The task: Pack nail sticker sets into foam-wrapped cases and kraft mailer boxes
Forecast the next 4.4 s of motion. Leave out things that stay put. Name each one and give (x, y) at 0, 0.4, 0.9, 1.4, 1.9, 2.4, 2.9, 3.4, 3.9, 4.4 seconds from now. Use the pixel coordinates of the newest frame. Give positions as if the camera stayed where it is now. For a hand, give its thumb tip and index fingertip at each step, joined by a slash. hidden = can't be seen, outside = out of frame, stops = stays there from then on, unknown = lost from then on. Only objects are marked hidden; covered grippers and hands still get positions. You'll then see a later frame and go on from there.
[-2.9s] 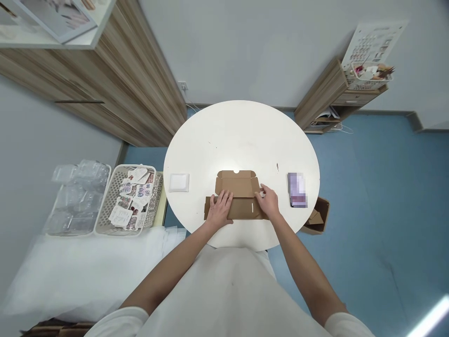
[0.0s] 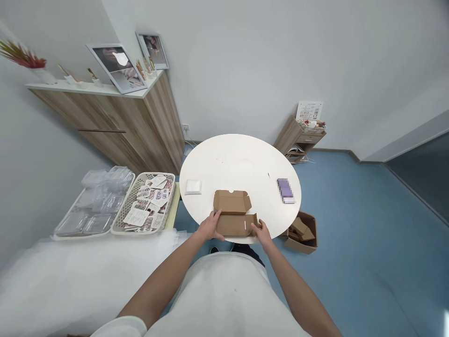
kraft cardboard mailer box: (234, 213) (233, 213) (234, 212) (251, 200) (256, 193) stops
white foam-wrapped case: (194, 187) (194, 187) (194, 187) (194, 187) (194, 187) (194, 187) (194, 187) (194, 187) (200, 195) (238, 196)
left hand: (224, 242)/(222, 210) (226, 242)/(224, 211) (229, 242)/(223, 210) (248, 222)/(236, 203) (252, 211)/(245, 199) (251, 213)/(240, 202) (217, 205)/(208, 199) (190, 190)/(184, 186) (194, 198)/(193, 195) (232, 200)/(230, 195)
right hand: (254, 225)/(258, 218) (247, 224)/(247, 222) (249, 225)/(248, 221) (263, 215)/(264, 209) (266, 216)/(269, 203) (267, 216)/(271, 203) (238, 209)/(235, 202) (202, 192)/(204, 187) (206, 197)/(205, 195) (247, 200)/(243, 197)

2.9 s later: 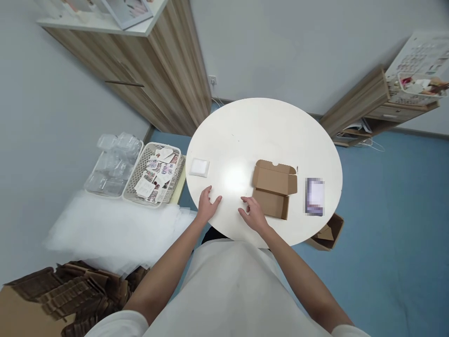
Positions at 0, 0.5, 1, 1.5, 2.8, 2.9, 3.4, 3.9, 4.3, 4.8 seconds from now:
kraft cardboard mailer box: (274, 190) (274, 190) (274, 190) (274, 190) (268, 190) (263, 189) (263, 190) (265, 191) (262, 199) (260, 201)
white foam-wrapped case: (199, 168) (199, 168) (206, 178) (245, 193) (260, 202) (260, 202) (260, 202) (260, 202) hidden hidden
left hand: (219, 197)/(212, 186) (194, 171)/(190, 164) (199, 180)/(200, 174) (236, 198)/(236, 188) (251, 205)/(252, 200) (247, 204)/(246, 199) (241, 170)/(245, 176) (244, 173)/(251, 176) (244, 186)/(250, 189) (251, 212)/(249, 202)
right hand: (241, 211)/(240, 200) (204, 178)/(210, 170) (209, 183)/(211, 178) (254, 204)/(251, 197) (280, 212)/(276, 204) (277, 213)/(273, 203) (299, 181)/(284, 184) (302, 181)/(279, 185) (298, 196)/(279, 194) (272, 216)/(272, 204)

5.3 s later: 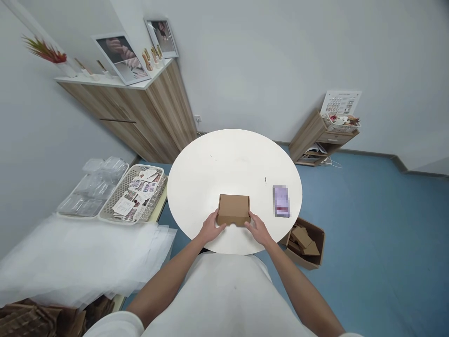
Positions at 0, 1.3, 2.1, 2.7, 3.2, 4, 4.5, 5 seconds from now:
kraft cardboard mailer box: (234, 210) (233, 212) (233, 212) (234, 222) (235, 225) (303, 249) (315, 236) (315, 236)
right hand: (246, 223)/(249, 210) (252, 210)/(249, 206) (249, 216)/(249, 208) (245, 233)/(248, 224) (250, 233)/(252, 223) (344, 268)/(348, 262) (348, 270)/(356, 269) (326, 249)/(325, 239)

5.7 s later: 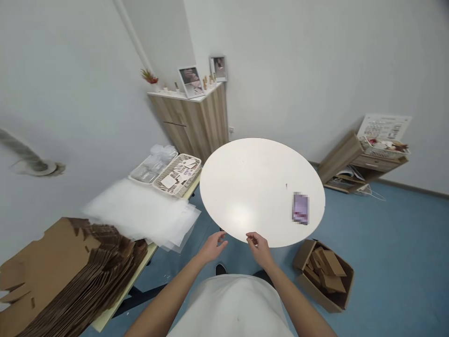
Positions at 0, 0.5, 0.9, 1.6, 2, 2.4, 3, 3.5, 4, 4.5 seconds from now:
nail sticker card: (170, 182) (170, 182) (170, 182) (170, 182) (169, 182) (171, 184) (171, 193) (194, 198) (238, 201) (250, 202)
left hand: (228, 241)/(227, 233) (187, 240)/(188, 234) (170, 211)/(171, 210) (166, 182)/(166, 179) (165, 182)/(167, 177) (164, 183)/(163, 181) (163, 196)/(165, 194) (186, 193)/(192, 191) (232, 198)/(234, 198) (246, 198)/(246, 200)
right hand: (249, 238)/(245, 237) (205, 233)/(204, 232) (184, 200)/(183, 200) (172, 186)/(173, 182) (175, 188)/(173, 183) (174, 186)/(174, 183) (171, 199)/(170, 193) (192, 196)/(195, 189) (242, 203)/(243, 204) (249, 210)/(249, 205)

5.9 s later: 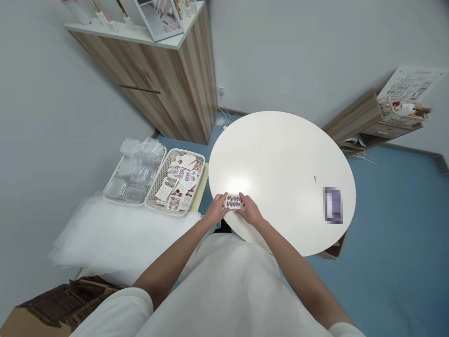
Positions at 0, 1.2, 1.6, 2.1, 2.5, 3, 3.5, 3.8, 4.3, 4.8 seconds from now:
nail sticker card: (234, 201) (224, 190) (222, 186) (223, 182) stops
left hand: (228, 208)/(229, 193) (220, 201)/(222, 191) (219, 199)/(220, 189) (219, 197)/(220, 186) (219, 198)/(219, 189) (218, 199)/(218, 190) (213, 225)/(213, 215) (199, 245)/(198, 235) (159, 252)/(158, 237) (133, 214)/(126, 203)
right hand: (237, 211)/(238, 193) (228, 204)/(227, 192) (224, 203)/(224, 193) (224, 197)/(225, 189) (226, 199)/(226, 190) (227, 202)/(227, 191) (235, 224)/(228, 215) (231, 234)/(223, 231) (178, 234)/(174, 232) (148, 195)/(146, 188)

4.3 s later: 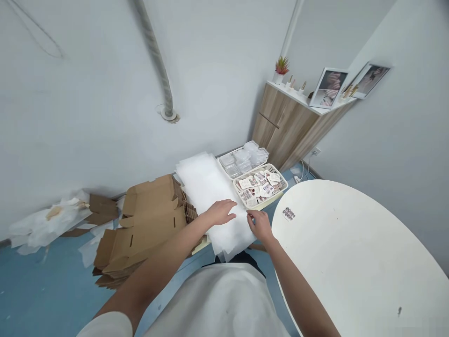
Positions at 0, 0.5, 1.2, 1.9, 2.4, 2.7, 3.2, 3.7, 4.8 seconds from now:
clear plastic case: hidden hidden (241, 156) (246, 174) (280, 230) (316, 275) (367, 313) (366, 308) (365, 307)
left hand: (235, 216)/(238, 207) (234, 182)/(233, 173) (237, 156)/(235, 158) (241, 172)/(240, 175) (269, 229)/(264, 224) (306, 271)/(303, 258) (370, 316)/(361, 305) (361, 301)/(351, 288) (353, 314)/(365, 290)
right hand: (249, 217)/(245, 213) (248, 179)/(247, 174) (243, 161)/(244, 156) (251, 178)/(253, 174) (286, 237)/(295, 226) (331, 284)/(332, 271) (381, 325)/(373, 308) (384, 329)/(378, 319) (379, 329)/(381, 317)

